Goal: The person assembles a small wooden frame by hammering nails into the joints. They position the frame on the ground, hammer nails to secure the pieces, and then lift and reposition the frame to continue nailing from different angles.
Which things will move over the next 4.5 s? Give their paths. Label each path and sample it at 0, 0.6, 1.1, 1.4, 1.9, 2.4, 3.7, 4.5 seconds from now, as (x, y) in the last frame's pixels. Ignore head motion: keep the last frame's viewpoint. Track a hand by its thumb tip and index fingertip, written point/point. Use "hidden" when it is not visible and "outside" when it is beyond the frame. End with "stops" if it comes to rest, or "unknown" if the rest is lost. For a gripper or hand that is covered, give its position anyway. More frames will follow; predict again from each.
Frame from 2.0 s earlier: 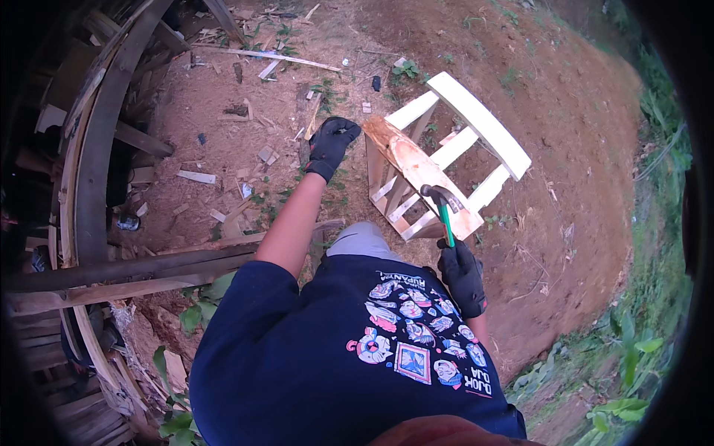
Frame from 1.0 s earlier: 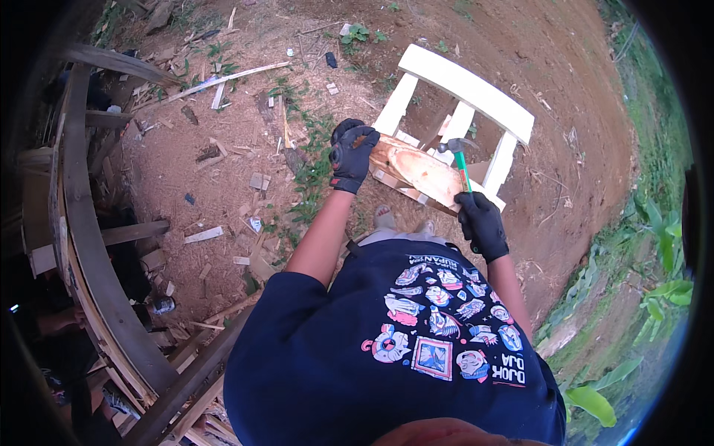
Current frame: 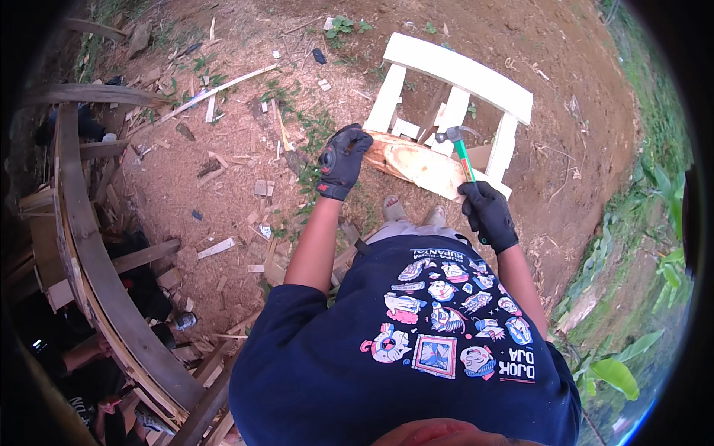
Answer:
green-handled claw hammer: (462, 155) (463, 154) (423, 142) (405, 141) (406, 140) (423, 142) (425, 155) (434, 159)
left hand: (367, 142)/(365, 138) (373, 141)/(369, 137) (377, 143)/(372, 135) (381, 147)/(377, 139) (382, 147)/(378, 139) (382, 146)/(378, 139) (377, 146)/(376, 140) (357, 126)/(359, 120)
right hand: (469, 188)/(462, 194) (470, 187)/(463, 194) (445, 181)/(447, 172) (431, 179)/(432, 163) (434, 181)/(434, 164) (436, 187)/(435, 168) (437, 197)/(435, 189) (447, 201)/(446, 196)

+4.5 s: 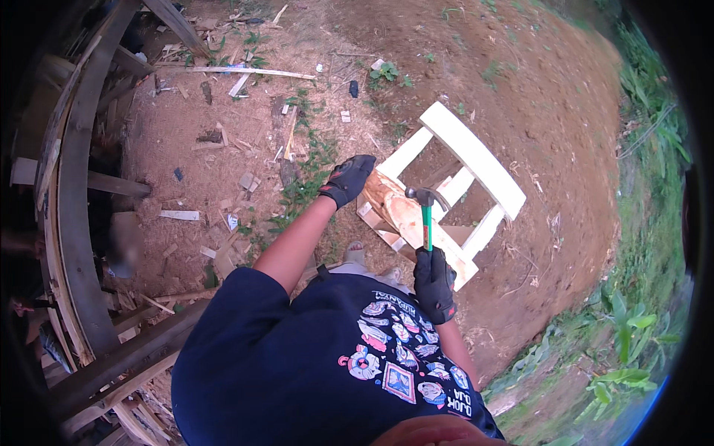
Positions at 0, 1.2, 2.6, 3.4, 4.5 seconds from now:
green-handled claw hammer: (427, 217) (399, 206) (501, 228) (495, 229) (497, 221)
right hand: (425, 256)/(424, 252) (407, 246)/(411, 244) (441, 241)/(443, 236) (440, 240)/(443, 235) (463, 258)/(460, 257)

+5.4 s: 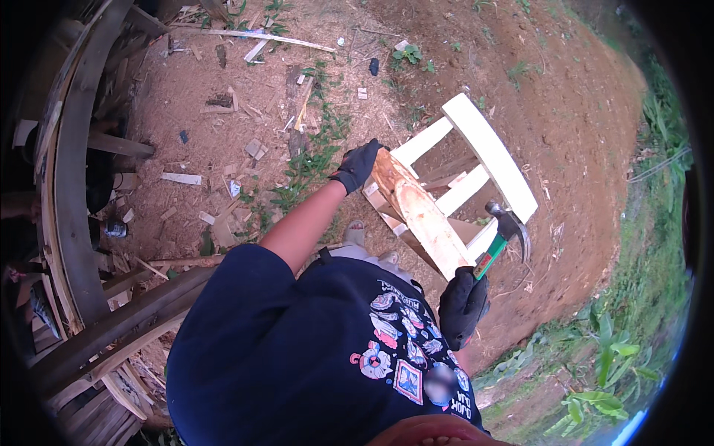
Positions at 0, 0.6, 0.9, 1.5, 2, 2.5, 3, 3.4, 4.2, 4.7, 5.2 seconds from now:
green-handled claw hammer: (498, 242) (458, 206) (496, 219) (450, 183) (442, 168) (459, 169) (455, 164) (460, 169) (451, 166) (447, 172) (411, 211)
small wooden frame: (452, 186) (444, 190) (438, 181) stops
left hand: (374, 144)/(378, 150) (380, 144)/(378, 144) (354, 155)/(351, 154) (171, 256)/(163, 253) (54, 218)/(50, 218) (38, 167)/(36, 168) (45, 162)/(43, 164) (41, 169)/(40, 171) (23, 179)/(22, 179) (309, 237)/(314, 231) (396, 276)/(396, 269)
right hand: (465, 275)/(459, 273) (442, 250)/(446, 248) (479, 249)/(470, 259) (444, 218)/(439, 227) (433, 200)/(433, 209) (446, 203)/(447, 211) (441, 199)/(441, 208) (445, 201)/(443, 206) (441, 199)/(440, 213) (431, 204)/(431, 216) (412, 265)/(418, 253)

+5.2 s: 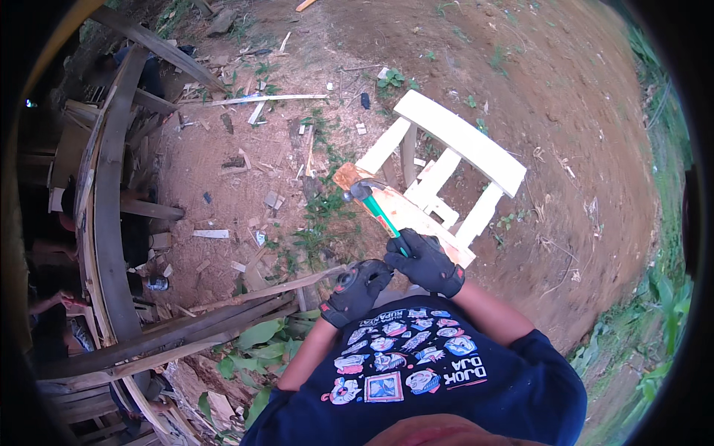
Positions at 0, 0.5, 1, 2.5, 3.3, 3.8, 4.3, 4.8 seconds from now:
green-handled claw hammer: (374, 207) (418, 213) (453, 202) (416, 127) (423, 111) (445, 72) (438, 79) (488, 156)
small wooden frame: (431, 181) (431, 181) (431, 181) (448, 189) (445, 185) (436, 183) (438, 182) (442, 177)
left hand: (385, 279)/(386, 273) (399, 275)/(399, 270) (427, 262)/(428, 258) (370, 157)/(367, 162) stops
right hand: (387, 260)/(394, 249) (417, 274)/(424, 262) (442, 257)/(445, 248) (435, 148)/(442, 142) (436, 136)/(443, 128) (444, 117)/(451, 111) (436, 122)/(443, 114) (483, 193)/(482, 192)

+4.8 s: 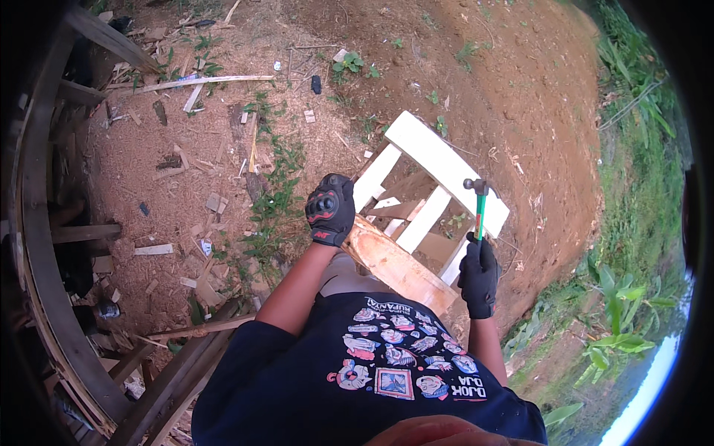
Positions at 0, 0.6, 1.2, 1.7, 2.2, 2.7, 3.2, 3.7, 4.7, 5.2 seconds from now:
green-handled claw hammer: (481, 205) (499, 243) (500, 252) (468, 239) (456, 240) (487, 259) (486, 281) (461, 270) (460, 261) (457, 261)
small wooden frame: (424, 210) (414, 216) (414, 216) (414, 216) (414, 216) (413, 225) (410, 227) (423, 248) (406, 221) (406, 221)
small metal nail: hidden hidden hidden (301, 268) (301, 242) hidden hidden hidden hidden hidden
left hand: (350, 183)/(344, 186) (308, 163)/(310, 160) (306, 220)/(300, 214) (287, 260)/(292, 261) (286, 243)/(290, 237) (334, 196)/(334, 192) (342, 217)/(341, 213) (349, 225)/(345, 219) (413, 216)/(399, 213) (411, 217)/(405, 212)
right hand: (473, 245)/(469, 239) (483, 274)/(479, 266) (484, 281)/(479, 272) (462, 278)/(457, 267) (451, 279)/(454, 268) (465, 288)/(465, 287) (464, 301)/(465, 301) (450, 302)/(456, 297) (444, 295)/(450, 289) (443, 296)/(448, 289)

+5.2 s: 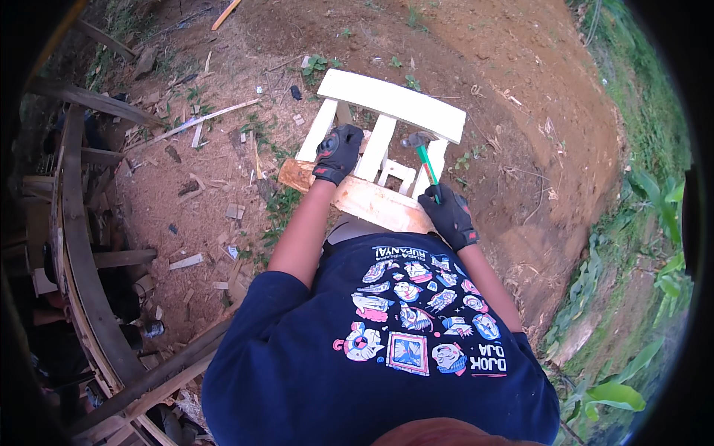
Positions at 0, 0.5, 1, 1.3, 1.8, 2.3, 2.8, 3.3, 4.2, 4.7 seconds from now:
green-handled claw hammer: (424, 159) (426, 161) (424, 160) (422, 158) (455, 161) (402, 131) (383, 151) (408, 151) (382, 156) (377, 155)
left hand: (359, 134)/(357, 135) (358, 138)/(357, 138) (359, 136)/(357, 135) (356, 136)/(354, 133) (269, 127)/(274, 127) (185, 243)/(188, 242) (85, 309)/(87, 313) (59, 296)/(61, 304) (57, 311)/(56, 317) (246, 165)/(251, 151)
right hand: (424, 200)/(432, 195) (425, 201)/(433, 198) (424, 201)/(431, 198) (423, 198)/(429, 195) (451, 201)/(449, 200) (408, 174)/(418, 153) (397, 173)/(411, 158) (413, 170)/(431, 165) (399, 174)/(414, 170) (389, 179)/(407, 179)

